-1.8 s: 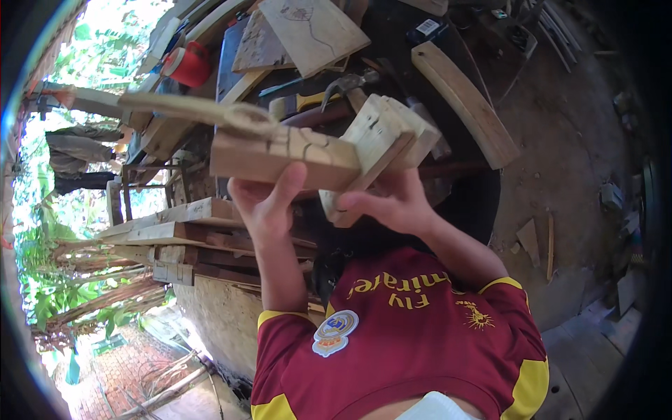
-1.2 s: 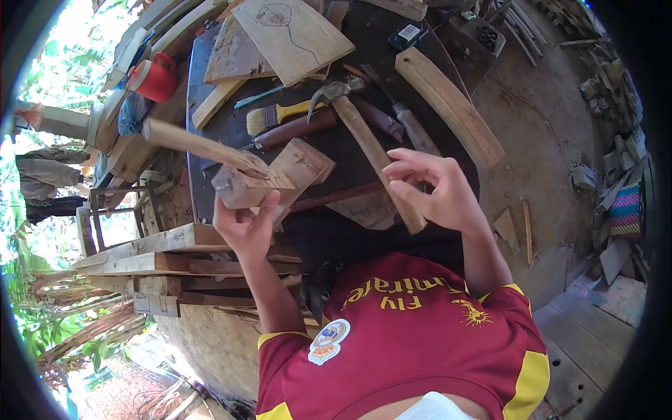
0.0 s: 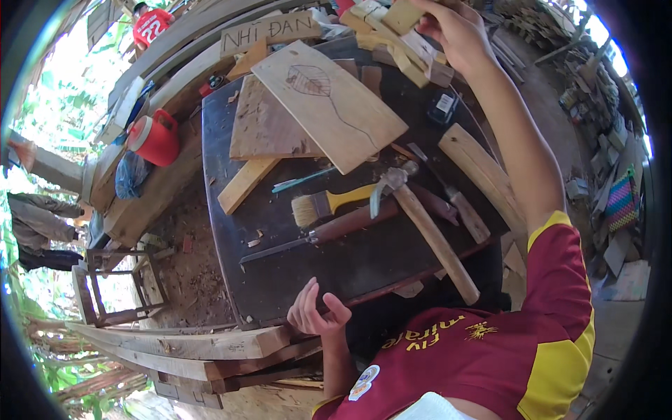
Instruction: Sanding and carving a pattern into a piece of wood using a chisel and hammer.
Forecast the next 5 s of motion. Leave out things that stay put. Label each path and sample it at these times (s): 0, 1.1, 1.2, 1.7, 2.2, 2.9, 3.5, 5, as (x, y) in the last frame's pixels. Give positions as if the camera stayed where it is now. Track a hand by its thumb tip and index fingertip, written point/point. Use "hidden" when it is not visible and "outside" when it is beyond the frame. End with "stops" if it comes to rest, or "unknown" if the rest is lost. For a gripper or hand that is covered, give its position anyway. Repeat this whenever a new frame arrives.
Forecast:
flat yellowish wooden slat: (248, 182) (248, 182) (248, 182) (248, 182) (217, 222) (313, 318) (369, 311) (369, 281)
folded dark brown sandpaper: (435, 203) (435, 203) (435, 203) (435, 203) (435, 203) (435, 203) (435, 203) (443, 249)
left hand: (324, 291)/(314, 284) (332, 301)/(322, 289) (333, 301)/(323, 289) (331, 295)/(325, 286) (333, 286)/(327, 280) (328, 294)/(301, 289) (323, 341)/(325, 327) (346, 327)/(321, 313)
right hand: outside (320, 35)/(333, 32) (320, 36)/(333, 34) (245, 159)/(238, 142) (237, 208)/(222, 206) (315, 292)/(313, 206) (429, 296)/(432, 277) (464, 273)/(452, 244)

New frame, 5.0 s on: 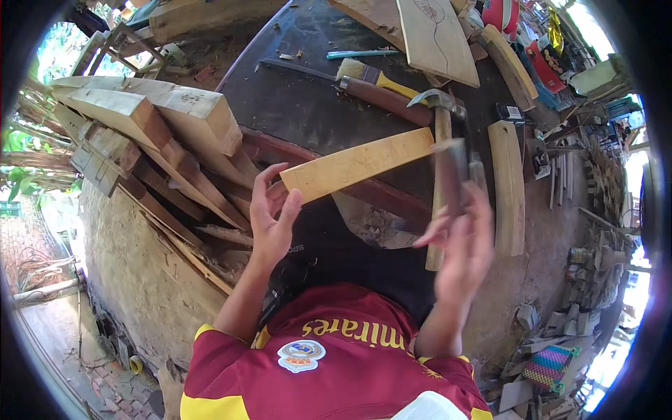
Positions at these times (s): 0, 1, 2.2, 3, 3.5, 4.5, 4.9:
flat yellowish wooden slat: (357, 164) (359, 162) (374, 163) (380, 162) (370, 154) (388, 186) (375, 192)
folded dark brown sandpaper: (453, 178) (387, 156) (357, 184) (369, 189) (389, 168) (360, 212) (387, 187)
left hand: (297, 191)/(284, 163) (305, 196)/(301, 151) (320, 209)/(316, 165) (321, 200)/(322, 168) (318, 168)/(321, 162) (337, 206)/(341, 213) (331, 203)/(333, 213)
right hand: (457, 217)/(461, 186) (384, 186)/(396, 162) (365, 211)/(374, 184) (382, 209)/(390, 188) (392, 196)/(406, 172) (378, 238)/(383, 207) (410, 205)/(417, 176)

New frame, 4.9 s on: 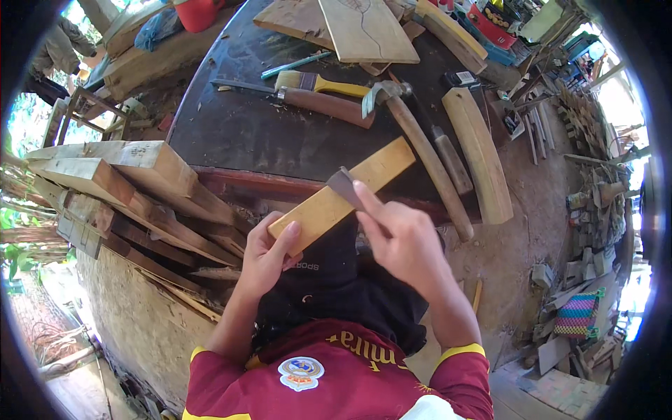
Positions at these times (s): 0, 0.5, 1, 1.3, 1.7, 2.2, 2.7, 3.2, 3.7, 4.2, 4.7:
flat yellowish wooden slat: (338, 197) (341, 198) (339, 188) (354, 183) (351, 186) (354, 186) (355, 188) (349, 187) (344, 187) (353, 184) (353, 183)
folded dark brown sandpaper: (348, 189) (391, 162) (418, 176) (346, 202) (314, 224) (344, 184) (350, 201) (385, 193) (407, 156) (306, 218) (298, 219)
left hand: (295, 220)/(302, 229) (293, 220)/(297, 225) (296, 225)/(288, 209) (297, 226)/(294, 207) (302, 226)/(299, 205) (304, 225)/(300, 203) (285, 221)/(298, 200) (303, 229)/(278, 189) (303, 230)/(277, 192) (304, 231)/(280, 193) (312, 231)/(285, 195)
right hand: (376, 201)/(375, 170) (387, 195)/(390, 165) (418, 197)/(430, 163) (370, 223)/(368, 185) (348, 246)/(335, 206) (365, 222)/(359, 180) (364, 232)/(362, 192) (386, 216)/(393, 181) (410, 177)/(411, 151) (338, 239)/(328, 207) (322, 249)/(316, 206)

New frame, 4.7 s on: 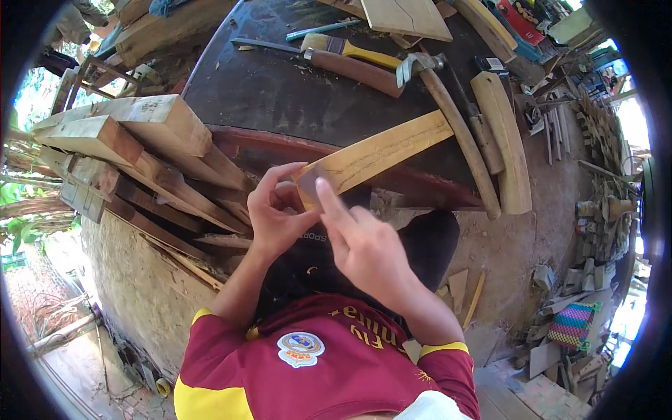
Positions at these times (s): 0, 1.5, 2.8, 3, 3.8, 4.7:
flat yellowish wooden slat: (373, 154) (345, 146) (370, 160) (372, 161) stops
folded dark brown sandpaper: (314, 187) (422, 183) (427, 147) (407, 150) (422, 140) (449, 154)
left hand: (327, 201)/(301, 162) (274, 169)/(260, 144) (316, 187)/(310, 168) (319, 190)/(315, 170) (325, 191)/(320, 169) (327, 191)/(322, 169)
right hand: (336, 219)/(334, 173) (414, 205)/(430, 167) (422, 185)/(431, 152) (414, 185)/(421, 152) (396, 185)/(405, 147) (429, 185)/(434, 151)

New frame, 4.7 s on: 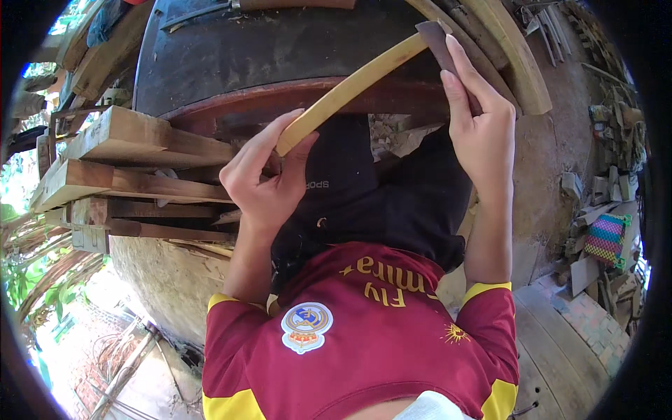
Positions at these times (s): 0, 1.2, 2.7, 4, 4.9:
flat yellowish wooden slat: (355, 84) (356, 95) (355, 71) stops
folded dark brown sandpaper: (441, 52) (373, 89) (431, 82) (411, 73) (409, 63)
left hand: (308, 130)/(293, 108) (329, 158)/(285, 117) (310, 104)/(291, 63) (362, 89)/(350, 47) (364, 89)/(351, 48)
right hand: (426, 94)/(421, 51) (398, 144)/(383, 107) (430, 111)/(443, 71) (439, 95)/(440, 72) (441, 76)/(438, 59)

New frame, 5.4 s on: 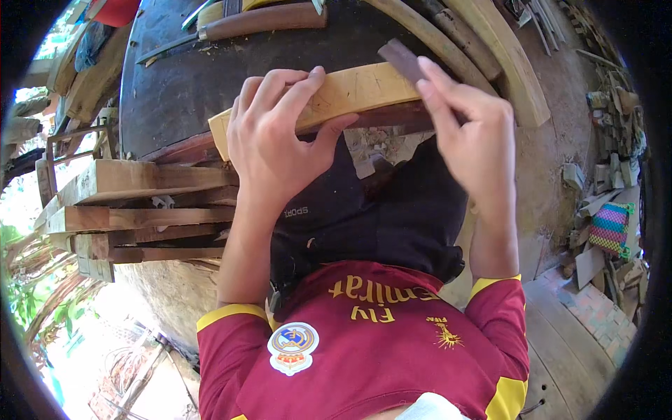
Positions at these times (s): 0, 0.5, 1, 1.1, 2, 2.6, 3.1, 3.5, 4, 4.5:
flat yellowish wooden slat: (326, 99) (328, 100) (333, 126) (334, 125) (335, 126) (332, 124) (328, 121) (332, 120) stops
folded dark brown sandpaper: (404, 63) (406, 107) (432, 126) (422, 151) (412, 170) (396, 179) (397, 124) (421, 158) (430, 131) (423, 147)
left hand: (340, 116)/(325, 75) (338, 115)/(322, 73) (328, 152)/(339, 101) (329, 153)/(339, 102) (332, 152)/(339, 102) (328, 150)/(338, 95) stops
right hand: (411, 102)/(408, 84) (436, 108)/(426, 89) (449, 147)/(438, 124) (450, 167)/(436, 143) (442, 162)/(428, 139) (430, 162)/(417, 146) (420, 149)/(409, 132) (442, 168)/(438, 142) (450, 152)/(445, 129) (447, 161)/(440, 135)

